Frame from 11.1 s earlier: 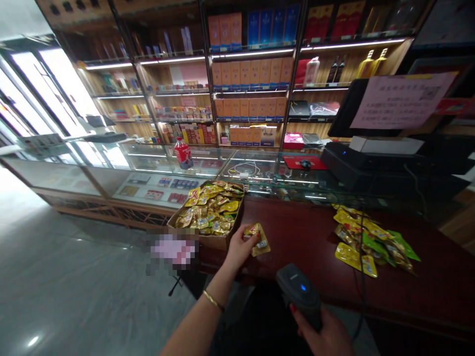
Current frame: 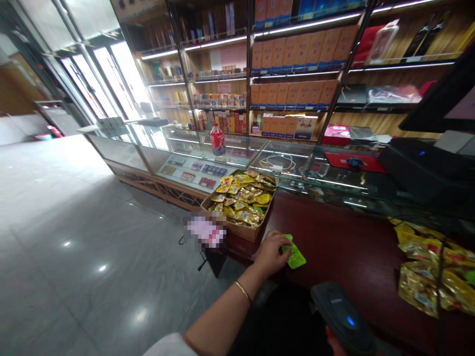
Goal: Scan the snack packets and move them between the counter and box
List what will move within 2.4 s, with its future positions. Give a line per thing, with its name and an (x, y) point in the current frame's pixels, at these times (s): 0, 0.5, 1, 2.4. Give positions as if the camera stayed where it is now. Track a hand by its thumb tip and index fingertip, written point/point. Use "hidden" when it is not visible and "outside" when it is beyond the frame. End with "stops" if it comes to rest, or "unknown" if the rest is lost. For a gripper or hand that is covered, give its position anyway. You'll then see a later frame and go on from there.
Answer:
black handheld barcode scanner: hidden hidden (338, 303) (322, 286)
left hand: (288, 251)/(294, 247) (291, 254)/(291, 235) (284, 251)/(284, 222) (283, 245)/(287, 236)

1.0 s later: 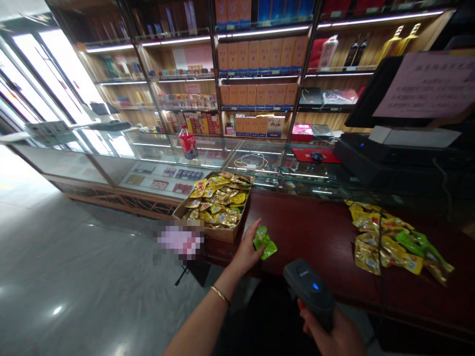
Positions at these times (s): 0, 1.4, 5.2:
black handheld barcode scanner: (309, 286) (295, 274) (315, 291)
green snack packet: (264, 242) (262, 246) (437, 275)
left hand: (263, 248)/(259, 220) (261, 242)/(264, 233) (268, 252)/(273, 243)
right hand: (301, 304)/(302, 311) (290, 288)/(293, 300) (309, 308)/(307, 314)

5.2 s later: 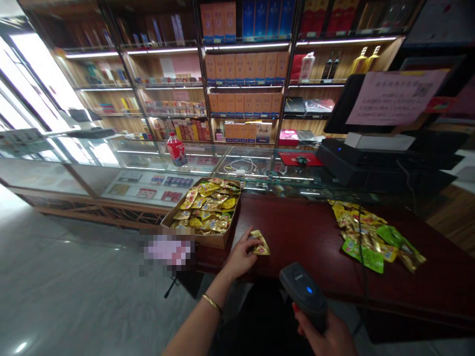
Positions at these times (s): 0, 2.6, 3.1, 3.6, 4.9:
black handheld barcode scanner: (303, 290) hidden hidden hidden (329, 298)
yellow snack packet: hidden hidden (225, 196) (254, 231) (318, 246)
left hand: (259, 255)/(264, 246) (199, 199)/(195, 192) (215, 207)/(216, 197) (256, 247)/(254, 230) (318, 258)/(316, 241)

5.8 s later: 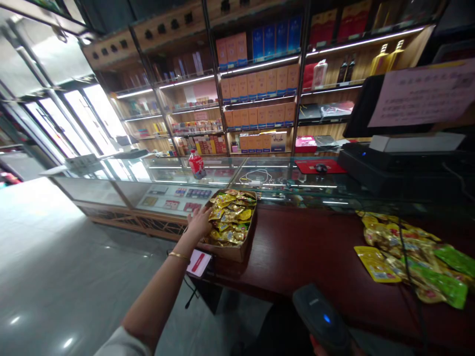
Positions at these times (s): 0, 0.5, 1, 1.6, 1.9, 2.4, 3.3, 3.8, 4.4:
black handheld barcode scanner: hidden hidden (332, 322) (322, 318) (322, 318) (319, 316) (305, 299) (301, 293) (305, 307)
left hand: (208, 224)/(213, 210) (263, 249)/(273, 243) (278, 263)/(280, 249) (272, 266)/(280, 246) (271, 266)/(279, 246) (273, 265)/(280, 244) (272, 264)/(282, 251) (278, 268)/(282, 249) (275, 267)/(283, 250)

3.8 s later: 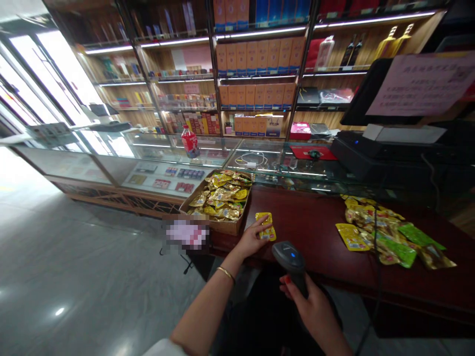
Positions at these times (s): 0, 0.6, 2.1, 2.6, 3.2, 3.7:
black handheld barcode scanner: (289, 259) (293, 269) (303, 275) (307, 251) (312, 226) (305, 225)
yellow snack packet: (266, 226) (265, 228) (286, 232) (330, 228) (341, 231) (341, 231)
left hand: (269, 241)/(274, 225) (266, 241)/(274, 226) (285, 248)/(300, 246) (334, 247)/(335, 235) (205, 200)/(205, 196) (195, 198)/(197, 199)
right hand: (287, 279)/(285, 278) (290, 287)/(292, 301) (300, 300)/(298, 292) unknown

